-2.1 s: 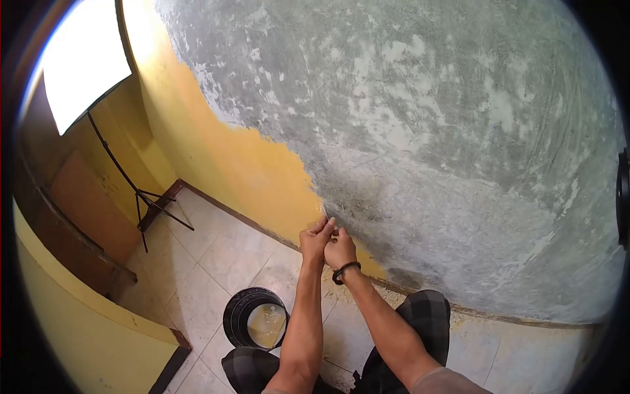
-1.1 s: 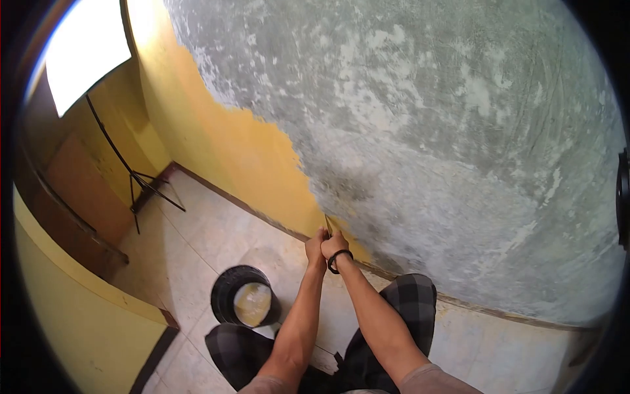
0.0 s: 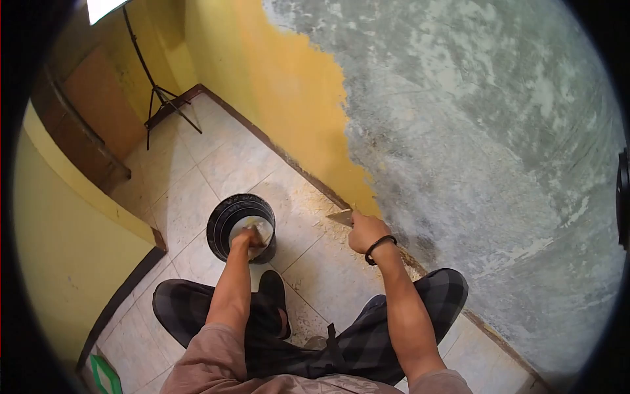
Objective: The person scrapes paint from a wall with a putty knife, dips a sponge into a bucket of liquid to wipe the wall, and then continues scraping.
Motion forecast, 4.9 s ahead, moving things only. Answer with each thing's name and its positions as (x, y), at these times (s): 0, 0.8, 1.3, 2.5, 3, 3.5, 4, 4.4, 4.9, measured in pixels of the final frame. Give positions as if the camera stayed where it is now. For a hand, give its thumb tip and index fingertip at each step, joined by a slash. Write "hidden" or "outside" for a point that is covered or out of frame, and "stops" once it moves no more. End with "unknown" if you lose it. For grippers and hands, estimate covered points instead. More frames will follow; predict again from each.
metal putty knife: (344, 218) (323, 212) (319, 211) (324, 211) (325, 230) hidden hidden hidden hidden
yellow sponge: (257, 236) (246, 234) (247, 231) (240, 196) (346, 87) (393, 155) (365, 134) (372, 171) (432, 173)
left hand: (265, 247)/(253, 226) (248, 230)/(248, 231) (241, 224)/(244, 223) (242, 199)/(235, 201) (340, 97)/(334, 82) (377, 176)/(380, 154) (359, 145)/(348, 134) (366, 180)/(364, 172) (410, 191)/(419, 176)
right hand: (358, 229)/(355, 220) (338, 224)/(337, 213) (335, 224)/(334, 214) (336, 225)/(337, 215) (336, 244)/(336, 231) (328, 262)/(327, 262) (329, 266)/(330, 264) (311, 262)/(311, 257) (316, 261)/(315, 256)

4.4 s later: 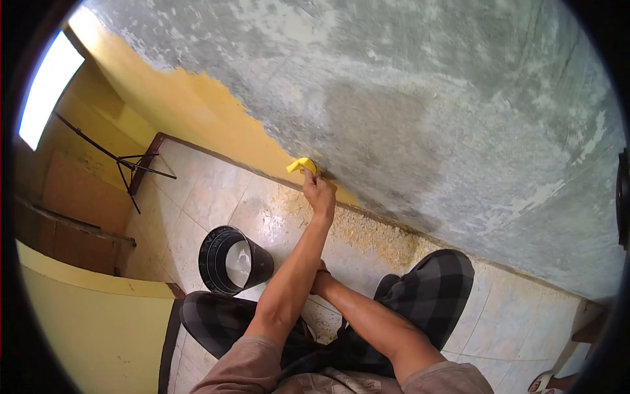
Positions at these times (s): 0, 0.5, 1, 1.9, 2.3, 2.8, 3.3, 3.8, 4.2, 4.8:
yellow sponge: (303, 166) (344, 155) (292, 141) (328, 148) (364, 209) (327, 186) (368, 215) (259, 165) (324, 190) (393, 230)
left hand: (315, 171)/(311, 162) (356, 169)/(357, 150) (291, 158)/(307, 147) (330, 166)/(350, 160) (358, 214)/(372, 211) (323, 194)/(341, 191) (364, 220)/(377, 218) (267, 181)/(275, 165) (338, 194)/(337, 188) (385, 218)/(392, 215)
right hand: (294, 272)/(295, 266) (300, 269)/(299, 263) (304, 269)/(306, 270) (301, 273)/(302, 273) (301, 271)/(303, 272) (299, 275)/(302, 275) (304, 269)/(303, 270) (302, 274)/(304, 275) (300, 274)/(302, 273) (292, 270)/(293, 265)

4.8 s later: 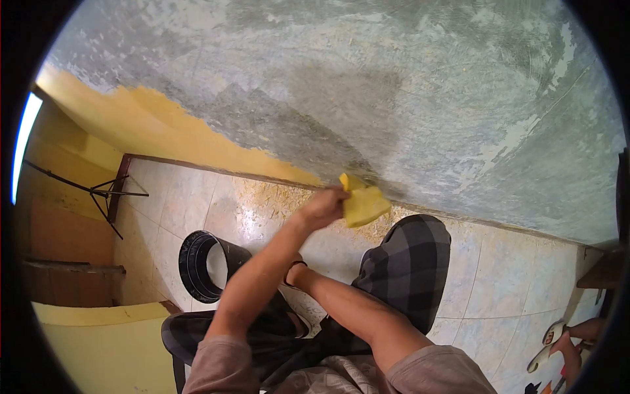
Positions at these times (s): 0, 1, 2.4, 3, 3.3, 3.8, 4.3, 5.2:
metal putty knife: hidden (277, 245) (352, 206) (202, 266) (216, 272) (210, 262) (196, 235) (375, 197)
yellow sponge: (363, 203) (216, 267) stops
left hand: (347, 192)/(355, 188) (214, 218)/(209, 208) (276, 199)/(279, 199) (149, 242)/(149, 235) (148, 249)/(149, 245) (155, 247)/(157, 243) (157, 259)/(159, 253) (239, 203)/(243, 198)
right hand: (268, 263)/(269, 257) (289, 252)/(288, 241) (370, 223)/(370, 213) (206, 256)/(207, 255) (216, 267)/(219, 263) (210, 254)/(210, 253) (205, 232)/(203, 227) (385, 211)/(385, 201)

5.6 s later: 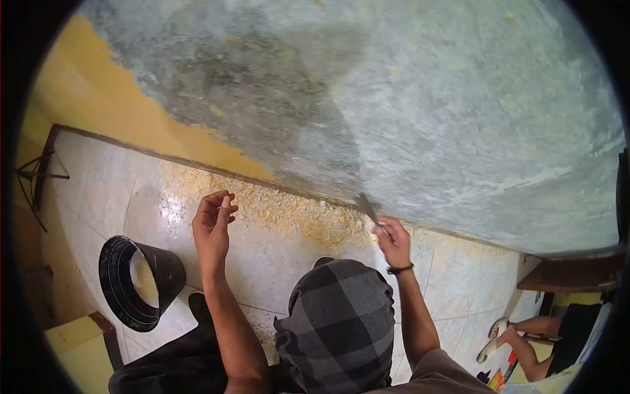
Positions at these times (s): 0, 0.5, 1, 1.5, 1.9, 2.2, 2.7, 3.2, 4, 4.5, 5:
metal putty knife: (368, 210) (343, 200) (360, 216) (394, 233) (359, 219) (340, 205) (348, 212) (337, 209) (337, 209) (338, 210) (329, 210)
left hand: (226, 199)/(228, 194) (264, 205)/(264, 200) (279, 212)/(277, 209) (301, 219)/(298, 217) (297, 219)/(293, 217) (290, 221)/(286, 219) (298, 230)/(296, 217) (352, 229)/(330, 204) (355, 227)/(331, 205) (353, 224)/(330, 203) (351, 220)/(320, 198)
right hand: (374, 228)/(375, 217) (355, 220)/(357, 209) (369, 233)/(370, 224) (395, 244)/(396, 237) (364, 229)/(365, 222) (347, 221)/(347, 214) (354, 230)/(355, 219) (344, 227)/(345, 214) (344, 227)/(344, 220) (343, 225)/(344, 219) (335, 217)/(336, 215)

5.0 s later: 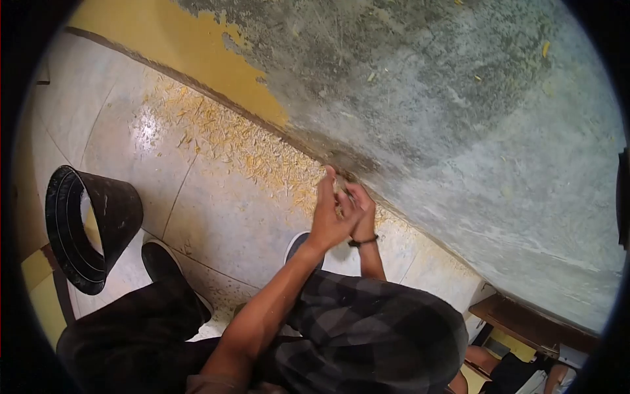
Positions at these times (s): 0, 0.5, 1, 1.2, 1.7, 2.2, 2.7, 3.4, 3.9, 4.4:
metal putty knife: (341, 185) (352, 186) (350, 188) (332, 182) (350, 184) (342, 180) (342, 186) (355, 190) (352, 192) (330, 171)
left hand: (366, 208)/(336, 168) (367, 218)/(345, 179) (365, 212)/(338, 175) (357, 202)/(327, 167) (364, 203)/(347, 176) (351, 192)/(340, 175) (350, 194)/(341, 178) (365, 194)/(352, 178) (360, 200)/(348, 180) (340, 181)/(326, 164)
right hand: (344, 195)/(344, 191) (349, 210)/(351, 199) (348, 201)/(349, 194) (331, 193)/(332, 186) (350, 206)/(352, 199) (345, 200)/(344, 192) (341, 204)/(341, 194) (356, 203)/(355, 197) (352, 209)/(349, 201) (337, 192)/(335, 184)

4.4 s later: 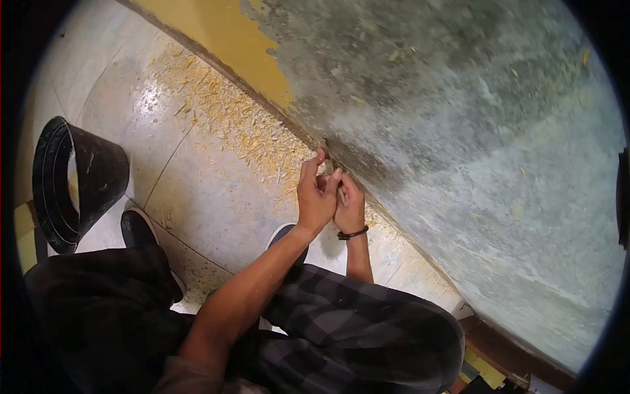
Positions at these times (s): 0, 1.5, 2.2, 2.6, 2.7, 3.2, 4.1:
metal putty knife: (328, 164) (346, 179) (347, 180) (331, 160) (335, 175) (346, 177) (347, 179)
left hand: (336, 176)/(325, 156) (347, 195)/(340, 168) (349, 193)/(341, 166) (337, 180)/(329, 158) (337, 187)/(331, 163) (345, 194)/(340, 168) (346, 197)/(340, 171)
right hand: (331, 187)/(331, 178) (342, 202)/(342, 197) (342, 198)/(342, 196) (334, 192)/(336, 189) (332, 197)/(333, 196) (341, 200)/(343, 198) (341, 203)/(343, 204)

